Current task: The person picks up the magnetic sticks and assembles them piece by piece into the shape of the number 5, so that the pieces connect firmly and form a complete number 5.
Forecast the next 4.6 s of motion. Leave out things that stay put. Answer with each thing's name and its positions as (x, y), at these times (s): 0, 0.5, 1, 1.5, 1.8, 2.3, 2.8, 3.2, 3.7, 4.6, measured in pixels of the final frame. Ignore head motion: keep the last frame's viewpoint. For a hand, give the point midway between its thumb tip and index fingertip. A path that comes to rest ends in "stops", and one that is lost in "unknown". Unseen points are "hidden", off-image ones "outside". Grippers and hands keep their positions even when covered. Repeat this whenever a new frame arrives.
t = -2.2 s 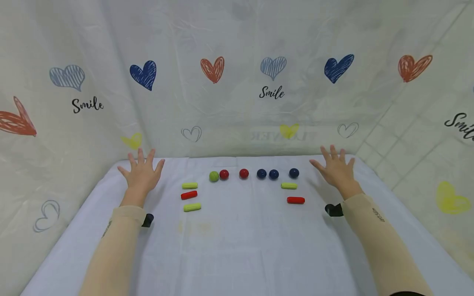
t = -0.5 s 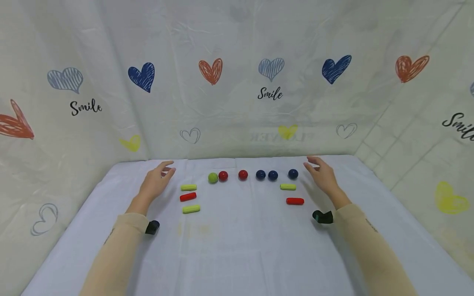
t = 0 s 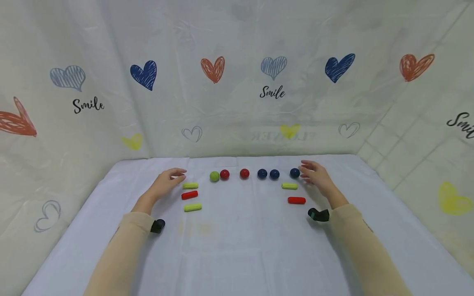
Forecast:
yellow-green magnetic stick: (190, 186) (190, 186) (191, 185) (191, 186) (192, 185) (192, 182) (196, 181) (203, 183) (213, 185) (230, 188)
dark blue magnetic ball: (295, 173) (295, 173) (294, 173) (295, 173) (296, 172) (294, 169) (289, 171) (282, 174) (271, 178) (261, 186)
left hand: (191, 175) (195, 183) (197, 188) (197, 188) (197, 187) (197, 183) (202, 183) (209, 185) (219, 187) (236, 190)
right hand: (308, 165) (302, 169) (300, 172) (300, 173) (300, 172) (299, 169) (293, 171) (286, 175) (275, 179) (265, 186)

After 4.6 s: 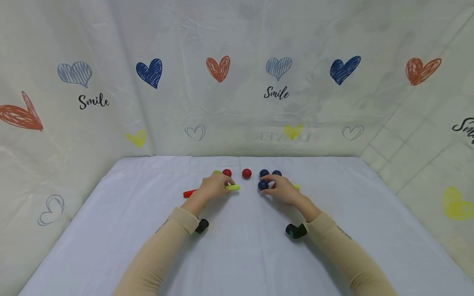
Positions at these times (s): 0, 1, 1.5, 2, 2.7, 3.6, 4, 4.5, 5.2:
yellow-green magnetic stick: (233, 187) (245, 188) stops
left hand: (238, 190) (252, 189) (253, 189) (251, 183) (231, 170) (224, 174) (224, 176) stops

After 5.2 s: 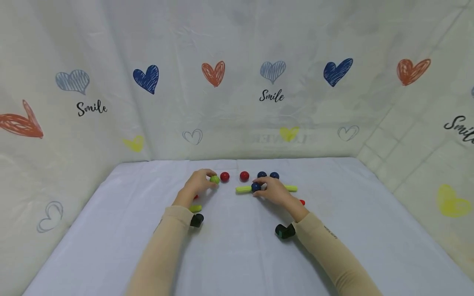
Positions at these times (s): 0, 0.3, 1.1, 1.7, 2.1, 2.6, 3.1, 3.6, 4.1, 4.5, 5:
green magnetic ball: (215, 179) (216, 182) (225, 186) (231, 188) stops
left hand: (223, 181) (225, 183) (234, 187) (240, 189) (241, 190) (240, 191) (235, 185) (217, 186) (199, 191) (194, 196) (194, 199)

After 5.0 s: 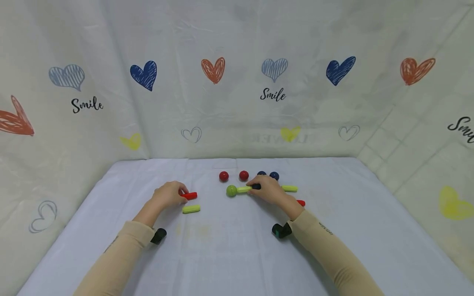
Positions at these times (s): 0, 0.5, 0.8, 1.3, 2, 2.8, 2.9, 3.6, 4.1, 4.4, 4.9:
red magnetic stick: (190, 196) (200, 194) (206, 194) (216, 198) (225, 199) stops
left hand: (192, 199) (203, 198) (208, 198) (220, 204) (229, 206) (233, 204) (234, 204) (234, 206) (233, 200) (233, 189) (235, 186)
right hand: (254, 190) (253, 190) (252, 189) (252, 190) (252, 190) (251, 190) (251, 189) (251, 189) (255, 183) (273, 175) (279, 176)

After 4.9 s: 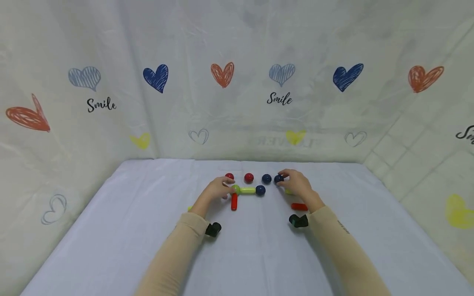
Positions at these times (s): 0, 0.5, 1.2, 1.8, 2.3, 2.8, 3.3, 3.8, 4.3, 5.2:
dark blue magnetic ball: (279, 179) (279, 178) (259, 191) (247, 202) (239, 210) (236, 211) stops
right hand: (285, 179) (286, 178) (265, 192) (253, 204) (245, 212) (242, 213) (242, 213) (268, 197) (295, 191) (297, 191)

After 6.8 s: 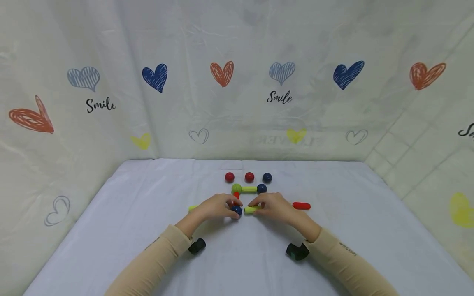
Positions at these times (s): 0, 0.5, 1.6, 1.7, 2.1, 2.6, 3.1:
right hand: (258, 211) (254, 211) (251, 211) (252, 210) (265, 184) (278, 176) (275, 178)

